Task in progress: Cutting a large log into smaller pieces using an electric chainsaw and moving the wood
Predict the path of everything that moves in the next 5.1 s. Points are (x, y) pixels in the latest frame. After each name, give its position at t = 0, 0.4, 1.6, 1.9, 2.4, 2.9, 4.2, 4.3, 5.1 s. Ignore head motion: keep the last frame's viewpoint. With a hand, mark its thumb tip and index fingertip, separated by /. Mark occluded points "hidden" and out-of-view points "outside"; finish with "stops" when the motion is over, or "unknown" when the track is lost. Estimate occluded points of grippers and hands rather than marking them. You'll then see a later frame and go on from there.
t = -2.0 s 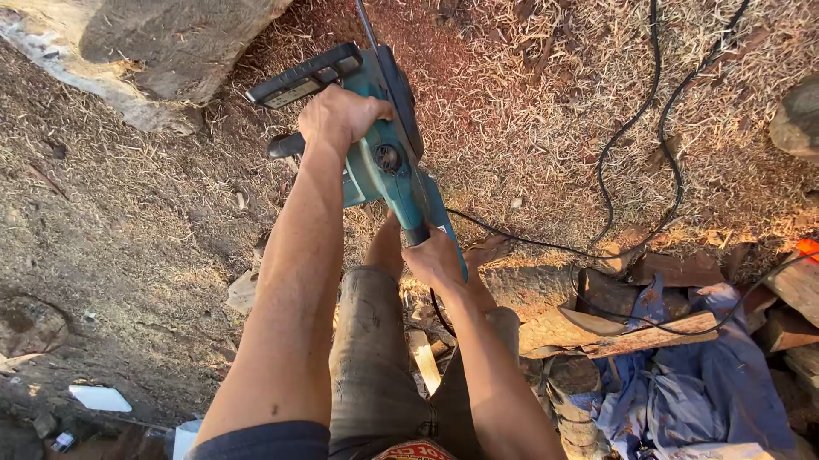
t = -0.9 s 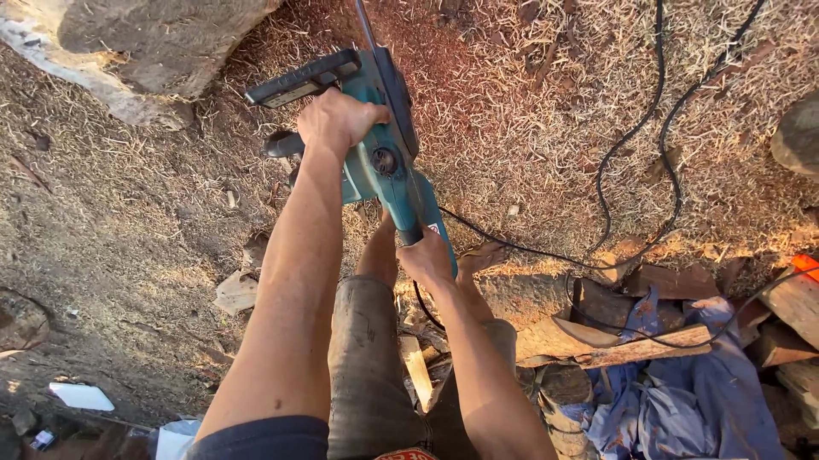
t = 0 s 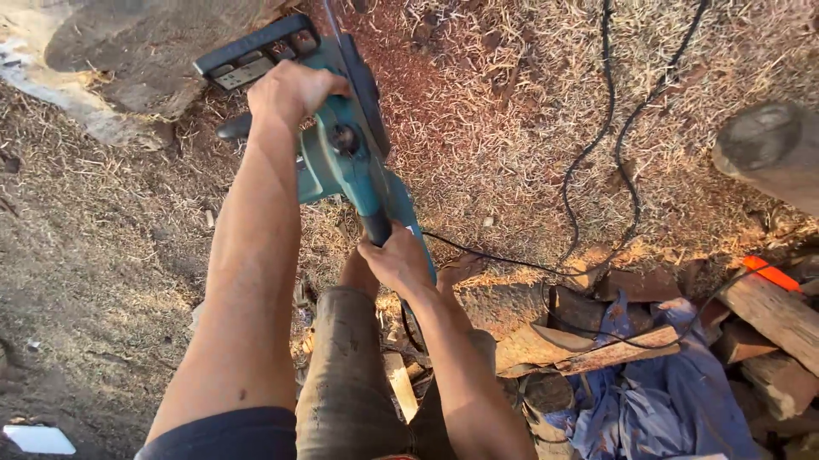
teal electric chainsaw: (339, 132) (330, 110) (319, 75) (324, 83) (328, 94) (321, 88) (339, 123) (348, 147) (387, 232)
left hand: (353, 87)/(313, 93) (339, 63)/(311, 77) (323, 26)/(287, 33) (331, 40)/(292, 42) (335, 51)/(298, 58) (327, 40)/(289, 47) (342, 89)/(312, 101) (354, 108)/(324, 122) (399, 207)/(364, 215)
right hand: (362, 238)/(377, 235) (352, 226)/(367, 214) (347, 194)/(352, 184) (347, 189)/(352, 181) (344, 181)/(353, 179) (354, 195)/(357, 178) (357, 204)/(369, 198) (362, 223)/(381, 216) (396, 300)/(412, 293)

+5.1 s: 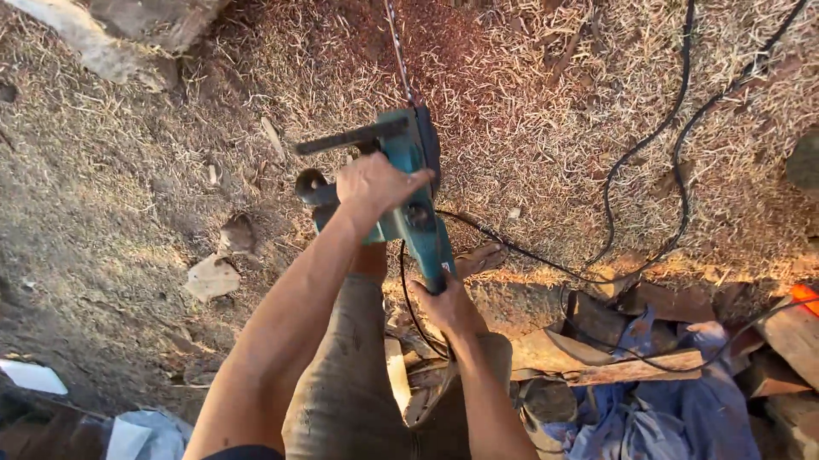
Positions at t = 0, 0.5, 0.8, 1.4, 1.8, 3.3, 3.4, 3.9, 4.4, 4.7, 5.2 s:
teal electric chainsaw: (409, 204) (415, 204) (416, 211) (386, 157) (399, 212) (519, 322) (542, 314) outside outside outside outside
left hand: (429, 175)/(386, 182) (434, 186)/(390, 179) (437, 196)/(394, 183) (407, 131)/(360, 124) (423, 204)/(375, 191) (494, 325)/(516, 370) (514, 319)/(544, 376) outside outside outside outside
right hand: (410, 284)/(429, 278) (412, 283)/(430, 278) (421, 285)/(444, 275) (393, 256)/(407, 242) (404, 293)/(424, 277) unknown

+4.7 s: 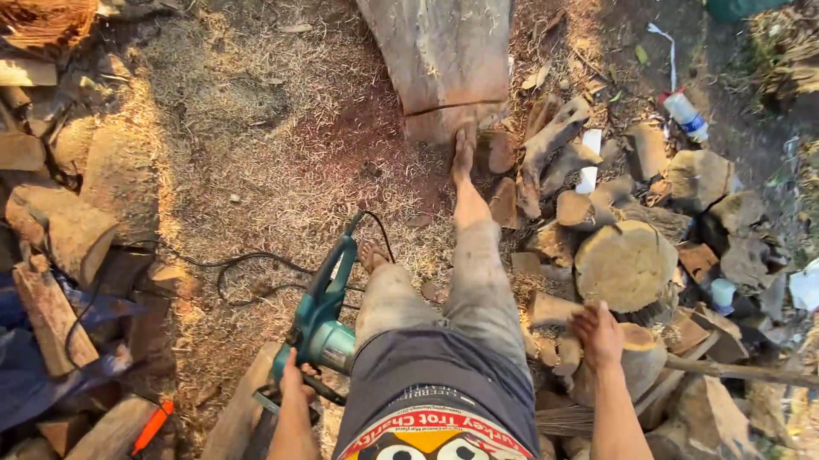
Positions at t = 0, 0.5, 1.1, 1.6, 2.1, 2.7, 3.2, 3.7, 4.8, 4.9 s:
teal electric chainsaw: (311, 330) (303, 305) (326, 287) (317, 320) (300, 259) (290, 53) (325, 13) (373, 137) (377, 299) (372, 296)
left hand: (292, 339)/(301, 360) (296, 310)/(287, 339) (322, 292)/(310, 310) (313, 316)/(314, 337) (292, 244)/(299, 267) (286, 3)/(277, 28) outside (398, 123)/(379, 103) (380, 318)/(385, 318) (392, 295)/(398, 292)
right hand: (602, 302)/(583, 304) (553, 247)/(545, 257) (538, 300)/(544, 306) (513, 283)/(513, 292) (516, 205)/(513, 212) (446, 273)/(445, 283) (377, 236)/(377, 246) (253, 279)/(258, 278) (245, 271)/(238, 270) (246, 274)/(239, 274)

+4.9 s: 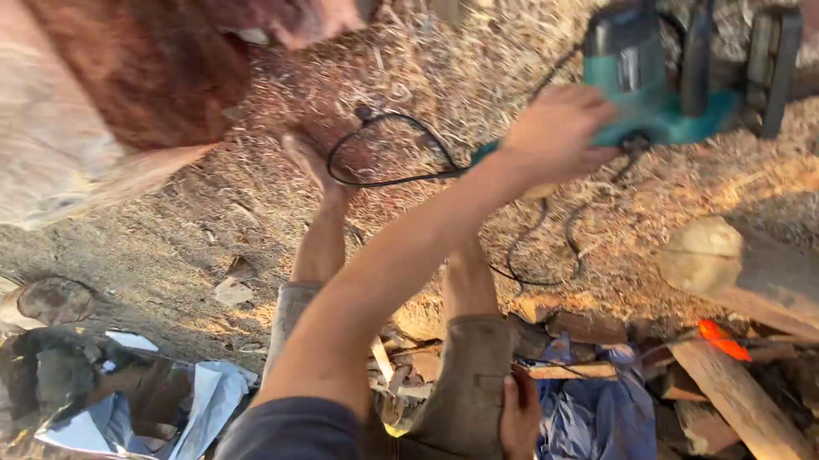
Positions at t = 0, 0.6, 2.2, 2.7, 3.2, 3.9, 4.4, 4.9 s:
reddish V-shaped wood slab: (301, 18) (301, 18) hidden (335, 36) (401, 208) (326, 267) (277, 250) (306, 185)
left hand: (608, 148)/(608, 114) outside (344, 156)/(332, 139) outside (99, 146)/(181, 150) (119, 63)/(143, 68) (118, 101)/(142, 90) outside
right hand: (509, 379)/(512, 369) (290, 134)/(309, 127) unknown

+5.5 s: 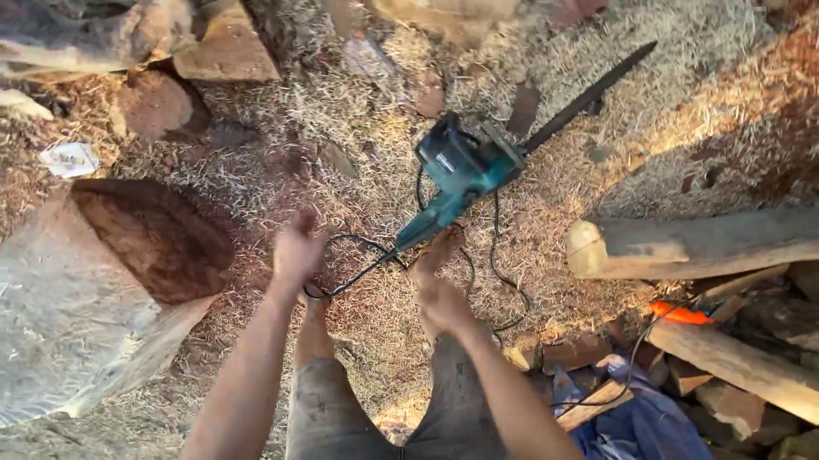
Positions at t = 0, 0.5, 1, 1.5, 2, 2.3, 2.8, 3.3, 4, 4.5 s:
large grey log: (90, 300) (90, 300) (90, 300) (78, 317) (105, 298) (103, 300) (65, 304) (73, 294) (58, 289) (58, 289)
reddish V-shaped wood slab: (427, 130) outside outside hidden hidden hidden hidden hidden hidden hidden
left hand: (335, 232)/(320, 224) (208, 336)/(207, 335) (56, 349)/(37, 353) (46, 333)/outside (42, 327)/(0, 334) (47, 325)/(3, 334) (79, 321)/(15, 331) (63, 324)/(19, 330) outside (378, 411)/(356, 382)
right hand: (409, 298)/(417, 274) (421, 299)/(419, 294) (249, 337)/(259, 320) (246, 291)/(244, 290) (206, 254)/(234, 267) (217, 269)/(223, 270) (125, 286)/(154, 264) (270, 351)/(287, 340) (388, 434)/(397, 421) outside

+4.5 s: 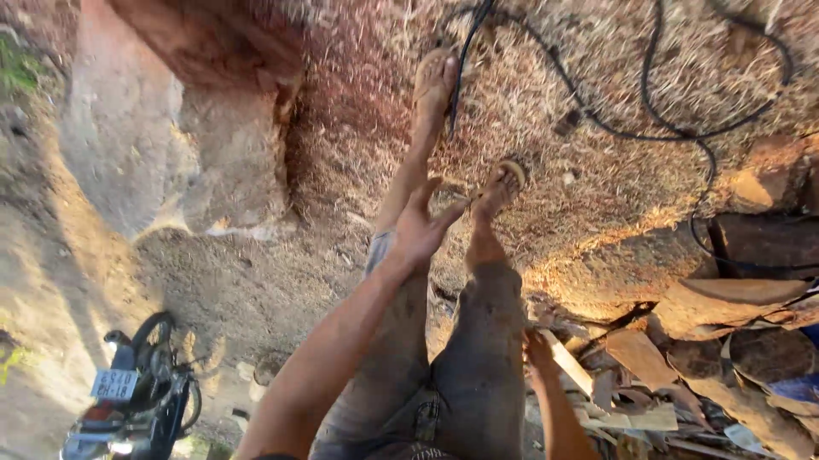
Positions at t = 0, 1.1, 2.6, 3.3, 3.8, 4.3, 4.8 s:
teal electric chainsaw: hidden outside (320, 263) (300, 248) (321, 258) (345, 269) (359, 276)
left hand: (463, 202)/(437, 176) outside (284, 262)/(292, 250) (258, 247)/(271, 238) (280, 250)/(295, 247) (305, 271)/(311, 258) (327, 273)/(332, 260)
right hand: (525, 332)/(523, 336) (420, 227)/(480, 231) (371, 355)/(407, 318) (365, 339)/(386, 312) (370, 352)/(403, 316) (417, 360)/(440, 324) (429, 374)/(442, 344)

